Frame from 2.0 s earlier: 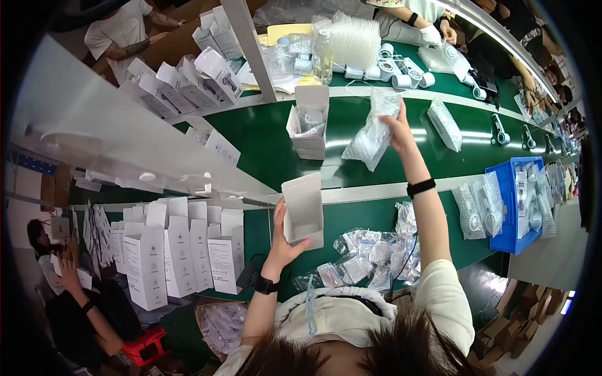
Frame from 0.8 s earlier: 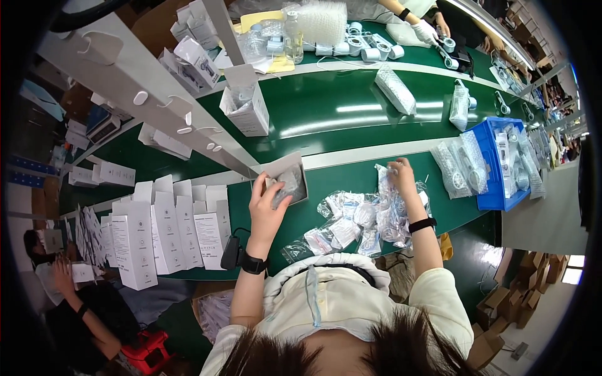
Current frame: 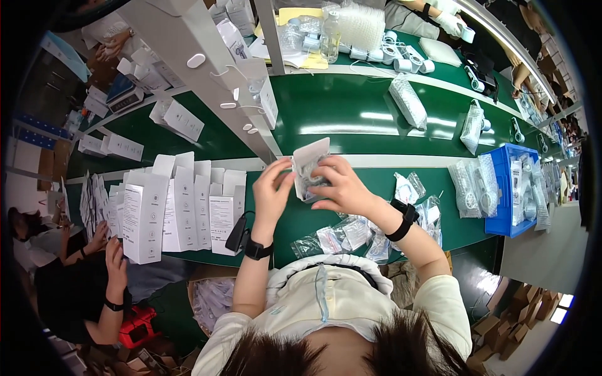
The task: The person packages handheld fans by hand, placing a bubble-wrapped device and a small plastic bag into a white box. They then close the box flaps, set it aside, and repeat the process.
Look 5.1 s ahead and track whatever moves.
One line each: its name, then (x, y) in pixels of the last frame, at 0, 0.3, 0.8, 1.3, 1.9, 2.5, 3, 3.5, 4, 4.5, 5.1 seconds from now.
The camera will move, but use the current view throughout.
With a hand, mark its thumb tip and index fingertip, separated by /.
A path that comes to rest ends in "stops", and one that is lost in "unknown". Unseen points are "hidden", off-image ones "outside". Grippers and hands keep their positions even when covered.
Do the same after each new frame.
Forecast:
white cardboard box: (310, 171) (330, 147) (212, 114) stops
white cardboard box: (226, 218) (230, 207) (288, 205) (294, 222) (322, 191) (326, 176) (329, 179) (326, 189) (322, 194) (314, 203) (365, 79)
bubble-wrapped handheld fan: (309, 175) (317, 166) (332, 97) (332, 97) (332, 97) (332, 97) (332, 97) hidden hidden hidden hidden
bubble-wrapped handheld fan: (408, 102) (408, 102) (408, 102) (380, 125) (372, 171) (383, 178) (357, 190) (330, 202) (325, 204) (311, 211) (366, 75)
small plastic accessory bag: hidden hidden hidden hidden hidden (412, 191) (412, 191) (401, 192) (341, 206) (322, 205) hidden
left hand: (292, 176)/(282, 162) (239, 221)/(229, 195) (285, 206)/(264, 187) (283, 215)/(273, 201) (316, 204)/(314, 178) (328, 201)/(312, 180) (325, 208)/(310, 193) (319, 210)/(312, 195) (308, 190)/(302, 186) (263, 198)/(248, 185) (305, 265)/(290, 219)
right hand: (323, 201)/(317, 179) (319, 197)/(329, 146) (356, 103)/(363, 79) (373, 114)/(377, 97) (397, 146)/(391, 139) (357, 160)/(384, 147) (339, 193)/(335, 175) (402, 196)/(408, 188) (351, 199)/(354, 196) (337, 219)/(334, 195) (350, 115)/(365, 87)

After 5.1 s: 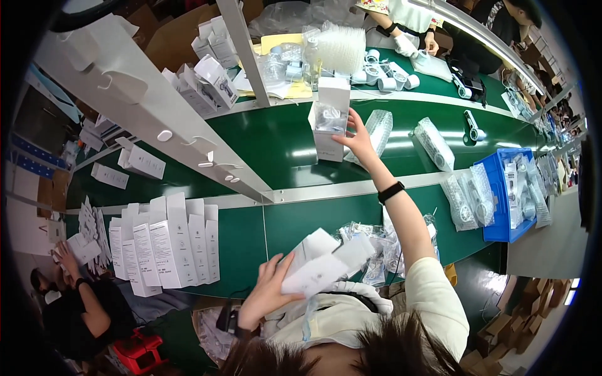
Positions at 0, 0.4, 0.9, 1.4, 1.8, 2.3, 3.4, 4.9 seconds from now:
white cardboard box: (330, 120) (178, 162) stops
white cardboard box: (315, 265) (320, 227) (320, 212) (323, 211) (306, 201) (286, 216) (288, 208) (277, 154)
white cardboard box: hidden hidden hidden hidden hidden (174, 246) (157, 245) (318, 210)
bubble-wrapped handheld fan: (330, 117) (295, 119) (295, 119) (295, 119) (295, 119) (295, 119) hidden hidden
bubble-wrapped handheld fan: (374, 134) (374, 134) (361, 143) (354, 199) (313, 208) (293, 220) (291, 214) (275, 149)
bubble-wrapped handheld fan: (434, 144) (434, 144) (434, 144) (434, 144) (434, 144) (420, 179) (427, 188) (427, 188)
bubble-wrapped handheld fan: hidden hidden hidden (435, 133) (435, 133) (435, 133) (435, 133) (366, 167)
left hand: (300, 294)/(281, 253) (320, 237)/(301, 204) (326, 231)/(314, 191) (328, 229)/(307, 199) (318, 227)/(289, 210) (291, 234)/(277, 219) (183, 258)/(154, 234) (332, 221)/(307, 197)
right hand: (334, 145)/(347, 113) (348, 126)/(363, 104) (383, 134)/(389, 122) (374, 174)/(385, 152) (363, 174)/(368, 149) (400, 195)/(400, 174) (299, 232)/(303, 187) (374, 172)/(391, 135)

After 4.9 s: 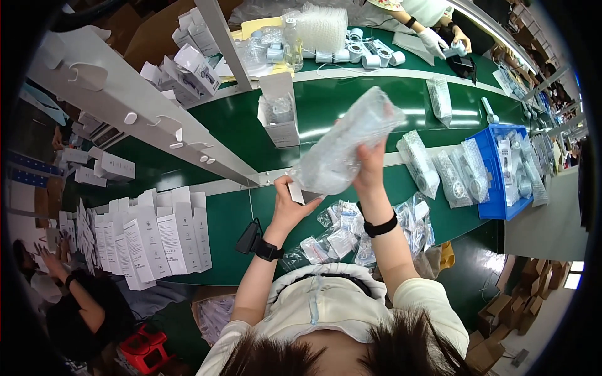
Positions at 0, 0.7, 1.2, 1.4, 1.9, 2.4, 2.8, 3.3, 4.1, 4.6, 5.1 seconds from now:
white cardboard box: (303, 191) (310, 208) (308, 206) (309, 214) (313, 213) (310, 214) (305, 213) (318, 150) (178, 149) stops
white cardboard box: hidden hidden hidden hidden hidden (179, 247) (179, 247) (205, 230) (284, 234) (298, 173) (283, 186)
bubble-wrapped handheld fan: (346, 143) (312, 198) (301, 216) (299, 223) (306, 219) (301, 222) (292, 225) (314, 148) (283, 106) stops
bubble-wrapped handheld fan: (439, 100) (439, 100) (439, 100) (439, 100) (439, 100) (439, 100) (439, 100) (439, 100) (369, 104) (349, 141) (274, 188)
small plastic accessory bag: hidden hidden hidden (347, 210) (337, 222) (348, 204) (300, 220) (320, 160) hidden hidden hidden
left hand: (319, 201)/(291, 179) (326, 227)/(309, 195) (309, 227)/(291, 197) (312, 227)/(304, 204) (303, 214)/(300, 206) (302, 213)/(299, 205) (292, 212)/(286, 200) (212, 262)/(193, 238) (280, 224)/(271, 204) (310, 202)/(287, 175) (300, 203)/(268, 188)
right hand: (357, 148)/(374, 109) (333, 213)/(311, 191) (346, 206)/(343, 189) (349, 211)/(347, 201) (331, 224)/(319, 221) (352, 202)/(353, 193) (315, 240)/(308, 225) (317, 182)/(339, 127) (367, 106)/(375, 85) (360, 135)/(369, 115) (314, 186)/(314, 163)

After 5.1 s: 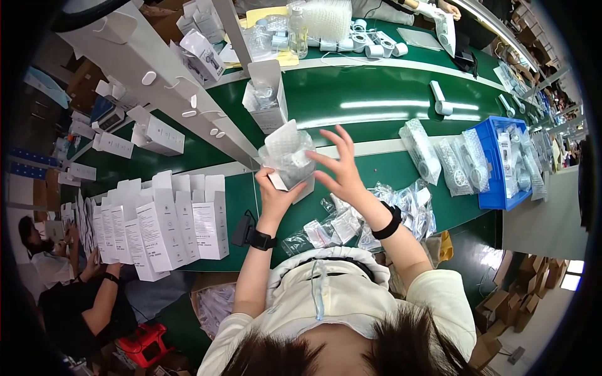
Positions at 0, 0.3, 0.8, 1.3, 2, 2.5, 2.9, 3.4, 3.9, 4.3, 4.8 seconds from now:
white cardboard box: (290, 167) (287, 177) (291, 179) (299, 179) (294, 179) (295, 181) (295, 180) (291, 157) (244, 114) stops
white cardboard box: (211, 224) (211, 224) (211, 224) (211, 224) (211, 224) (211, 224) (220, 217) (282, 224) (296, 199) (276, 196) (293, 176)
bubble-wrapped handheld fan: (290, 158) (290, 183) (295, 185) (302, 189) (295, 189) (291, 178) (296, 177) (291, 160) (333, 87) stops
bubble-wrapped handheld fan: hidden (454, 113) (454, 113) (454, 113) (454, 113) (454, 113) (454, 113) (454, 113) (454, 113) (409, 86) (395, 92)
small plastic accessory bag: (337, 203) (335, 200) (324, 189) (333, 186) (326, 197) (297, 203) (300, 195) (295, 175) (331, 101) stops
left hand: (304, 186)/(273, 169) (299, 195)/(267, 172) (284, 191)/(290, 177) (287, 196)/(292, 177) (295, 193)/(292, 183) (287, 185)/(282, 180) (247, 205)/(232, 190) (266, 231)/(248, 205) (275, 220)/(275, 208) (282, 229)/(252, 211) (297, 212)/(283, 192)
right hand: (320, 167)/(322, 144) (340, 201)/(337, 186) (336, 186)/(321, 171) (338, 188)/(316, 171) (342, 185)/(328, 165) (311, 197)/(303, 191) (321, 195)/(313, 175) (301, 187)/(303, 141) (359, 102)/(369, 76) (400, 103)/(401, 87) (395, 102)/(383, 92)

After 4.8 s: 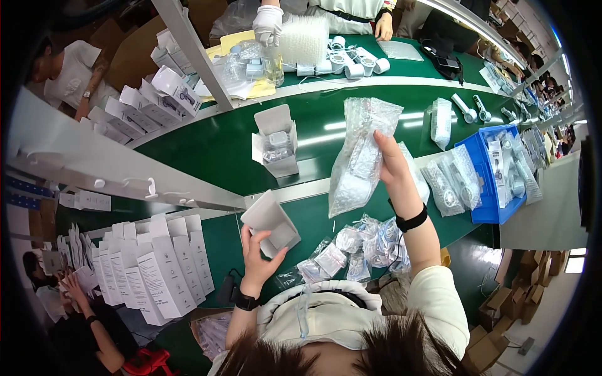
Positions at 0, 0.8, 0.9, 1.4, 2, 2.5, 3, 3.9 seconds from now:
white cardboard box: (271, 226) (285, 214) (284, 212) (277, 213) (272, 236) (269, 226) (267, 235) (267, 235)
bubble-wrapped handheld fan: (362, 155) (348, 226) (351, 225) (338, 232) (264, 265) (271, 256) (265, 254) (253, 268)
small plastic accessory bag: hidden hidden hidden hidden hidden (363, 232) (357, 220) (296, 243)
left hand: (283, 250)/(267, 232) (296, 237)/(280, 223) (294, 237)/(279, 222) (294, 237)/(274, 223) (299, 235)/(266, 223) (288, 242)/(256, 229) (271, 243)/(266, 239) (264, 231)/(258, 229)
right hand: (375, 133)/(362, 120) (367, 217)/(349, 161) (367, 232)/(348, 162) (367, 219)/(339, 166) (298, 217)/(308, 181) (298, 242)/(284, 225) (359, 218)/(359, 208) (296, 209)/(291, 204)

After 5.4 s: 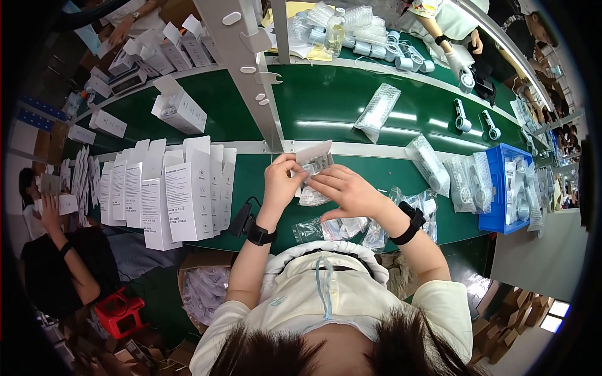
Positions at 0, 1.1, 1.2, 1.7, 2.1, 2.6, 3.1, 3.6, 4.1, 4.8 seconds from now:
white cardboard box: (314, 171) (337, 152) (338, 150) (402, 86) (392, 75) (386, 70) stops
white cardboard box: (189, 196) (189, 196) (189, 196) (189, 196) (189, 196) (183, 203) (302, 210) (295, 176) (304, 170) (309, 148)
bubble-wrapped handheld fan: (312, 169) (334, 152) (336, 151) (405, 84) (392, 71) (387, 64) stops
bubble-wrapped handheld fan: (377, 112) (377, 112) (377, 112) (335, 95) (336, 153) (337, 186) (340, 176) (337, 184) (364, 157) (316, 148)
small plastic accessory bag: (314, 191) (320, 178) (320, 175) (395, 116) hidden hidden hidden hidden hidden hidden
left hand: (305, 174)/(301, 171) (304, 172)/(299, 170) (303, 171)/(298, 169) (324, 118)/(313, 99) (334, 183)/(322, 160) (204, 204)/(179, 179) (302, 215)/(281, 182) (291, 202)/(264, 167) (313, 203)/(309, 188) (318, 180)/(294, 165)
right hand: (323, 199)/(318, 186) (318, 211)/(312, 189) (319, 209)/(314, 185) (380, 124)/(398, 106) (377, 97)/(410, 82) (340, 164)/(341, 146) (309, 187)/(297, 171) (337, 176)/(355, 150) (383, 147)/(377, 139) (337, 160)/(333, 141)

